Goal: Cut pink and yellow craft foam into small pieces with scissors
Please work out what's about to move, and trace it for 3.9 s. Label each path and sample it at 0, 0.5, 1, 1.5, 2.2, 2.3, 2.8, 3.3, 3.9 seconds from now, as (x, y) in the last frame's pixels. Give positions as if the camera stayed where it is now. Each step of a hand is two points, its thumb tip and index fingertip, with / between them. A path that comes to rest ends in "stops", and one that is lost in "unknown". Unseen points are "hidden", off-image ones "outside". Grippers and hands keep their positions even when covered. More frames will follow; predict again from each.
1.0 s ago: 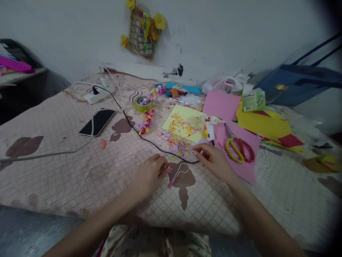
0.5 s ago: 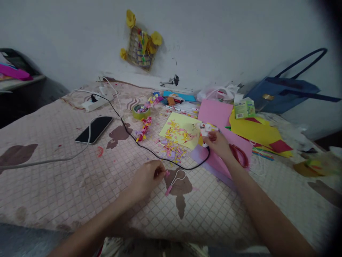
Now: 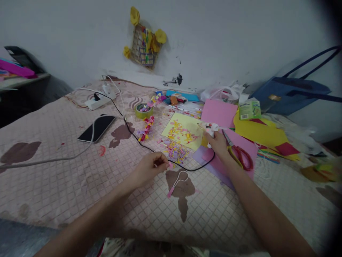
white hot glue gun: (210, 130) (211, 129) (202, 142) (202, 143) (207, 137) (210, 132) (206, 136) stops
small pink foam flower: (170, 166) (170, 141) (170, 138) (170, 138) (171, 143) (174, 153) (174, 187) stops
left hand: (169, 165)/(167, 167) (171, 142)/(167, 144) (171, 141)/(168, 143) (172, 141)/(168, 143) (173, 146)/(168, 150) (176, 157)/(171, 161) (173, 186)/(169, 191) stops
right hand: (205, 132)/(211, 139) (207, 138)/(206, 146) (195, 150)/(192, 148) (194, 150)/(190, 147) (200, 143)/(201, 148) (201, 140)/(202, 146) (198, 141)/(200, 138) stops

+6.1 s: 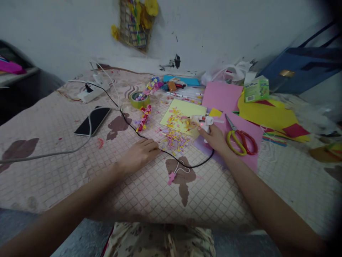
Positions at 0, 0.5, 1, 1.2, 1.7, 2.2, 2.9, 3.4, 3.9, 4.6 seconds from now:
pink foam charm with white string loop: (174, 174) (174, 174) (174, 174) (174, 174) (174, 174) (174, 174) (173, 176) (173, 176) (170, 174) (166, 173)
small pink foam flower: (172, 176) (172, 176) (172, 176) (172, 176) (172, 176) (172, 176) (172, 177) (171, 176) (168, 174) (163, 174)
small pink foam flower: hidden (160, 148) (168, 138) (168, 130) (168, 129) (164, 141) (162, 156) stops
left hand: (158, 154)/(161, 155) (160, 150)/(159, 152) (169, 137)/(166, 140) (169, 129)/(167, 133) (168, 129)/(167, 131) (164, 142)/(164, 144) (172, 188)/(171, 181) (167, 181)/(168, 185) (166, 178)/(164, 183) (155, 170)/(155, 170)
right hand: (199, 128)/(201, 127) (199, 128)/(200, 125) (202, 126)/(201, 128) (201, 128)/(199, 130) (203, 126)/(204, 129) (216, 134)/(216, 133) (185, 174)/(182, 173) (185, 171)/(183, 174) (181, 184)/(176, 170) (197, 159)/(195, 156)

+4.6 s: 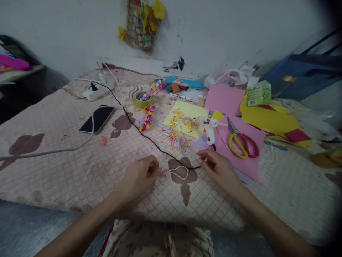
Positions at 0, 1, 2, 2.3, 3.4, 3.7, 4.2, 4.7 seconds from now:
white hot glue gun: (209, 126) (209, 126) (213, 121) (211, 126) (201, 135) (201, 135) (212, 127) (214, 125)
small pink foam flower: (165, 156) (165, 155) (171, 140) (172, 128) (175, 124) (175, 125) (170, 135) (168, 174)
left hand: (157, 169)/(157, 170) (168, 157)/(162, 156) (172, 139)/(167, 143) (173, 127)/(170, 131) (175, 125)/(173, 128) (175, 125)/(173, 128) (169, 139)/(169, 142) (163, 175)/(165, 175)
right hand: (200, 160)/(197, 156) (209, 146)/(209, 148) (205, 128)/(208, 133) (203, 133)/(202, 135) (196, 141)/(199, 143) (196, 142)/(198, 143) (204, 134)/(204, 136) (206, 131)/(209, 135)

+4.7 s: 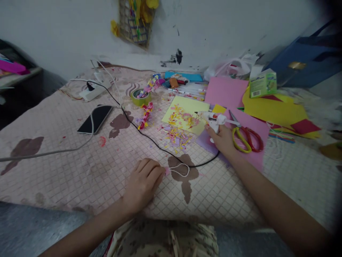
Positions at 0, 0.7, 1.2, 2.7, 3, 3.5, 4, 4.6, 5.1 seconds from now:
pink foam charm with white string loop: (169, 171) (169, 171) (169, 171) (167, 171) (167, 172) (168, 172) (169, 172) (170, 171) (181, 154)
small pink foam flower: (167, 172) hidden hidden (165, 171) (166, 172) (167, 172) (166, 172) (167, 171) (179, 159)
left hand: (163, 173)/(165, 173) (165, 175)/(167, 174) (165, 176)/(167, 174) (163, 176)/(163, 175) (162, 175)/(163, 176) (163, 176)/(163, 176) (157, 173)/(159, 170) (171, 150)/(172, 153) (191, 145)/(189, 135)
right hand: (207, 126)/(210, 130) (207, 127)/(211, 132) (207, 127)/(210, 131) (173, 175)/(168, 174) (171, 174)/(169, 174) (172, 174)/(171, 175) (190, 169)/(186, 165) (191, 169)/(189, 170) (190, 140)/(188, 140)

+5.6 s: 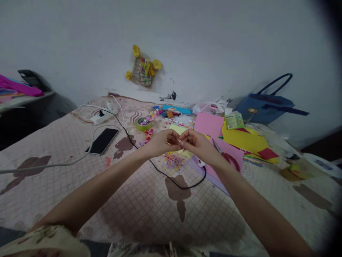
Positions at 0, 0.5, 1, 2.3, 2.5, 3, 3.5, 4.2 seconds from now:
pink foam charm with white string loop: (181, 145) (172, 135) (171, 137) (153, 167) (149, 178) (151, 172) (150, 173) (152, 134)
small pink foam flower: (174, 164) (172, 151) (171, 138) (153, 170) (149, 180) (152, 175) (151, 175) hidden
left hand: (182, 150)/(180, 141) (179, 126)/(178, 126) (179, 120)/(176, 121) (153, 147)/(153, 146) (147, 157)/(147, 156) (143, 154)/(143, 154) (141, 160)/(141, 161) (153, 125)/(153, 125)
right hand: (180, 143)/(180, 141) (181, 139)/(176, 140) (170, 143)/(170, 148) (154, 176)/(155, 181) (149, 190)/(150, 193) (159, 200)/(161, 204) (171, 192)/(173, 198) (173, 189)/(173, 197)

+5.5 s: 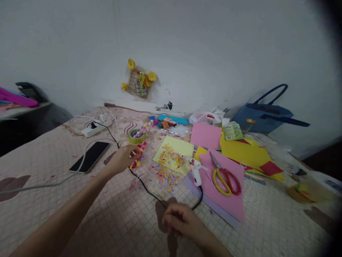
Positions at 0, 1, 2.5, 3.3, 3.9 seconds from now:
white hot glue gun: (195, 168) (198, 160) (183, 153) stops
scissors with red and yellow handles: (222, 176) (222, 176) (221, 173) (229, 170) (231, 171)
yellow foam sheet: (201, 152) (201, 152) (201, 152) (201, 152) (209, 131)
left hand: (140, 155)/(141, 156) (180, 215)/(178, 217) (175, 206)/(180, 208) stops
right hand: (164, 217)/(164, 225) (197, 171)/(200, 175) (223, 177)/(226, 172) (224, 164)/(223, 159) (228, 125)/(226, 125)

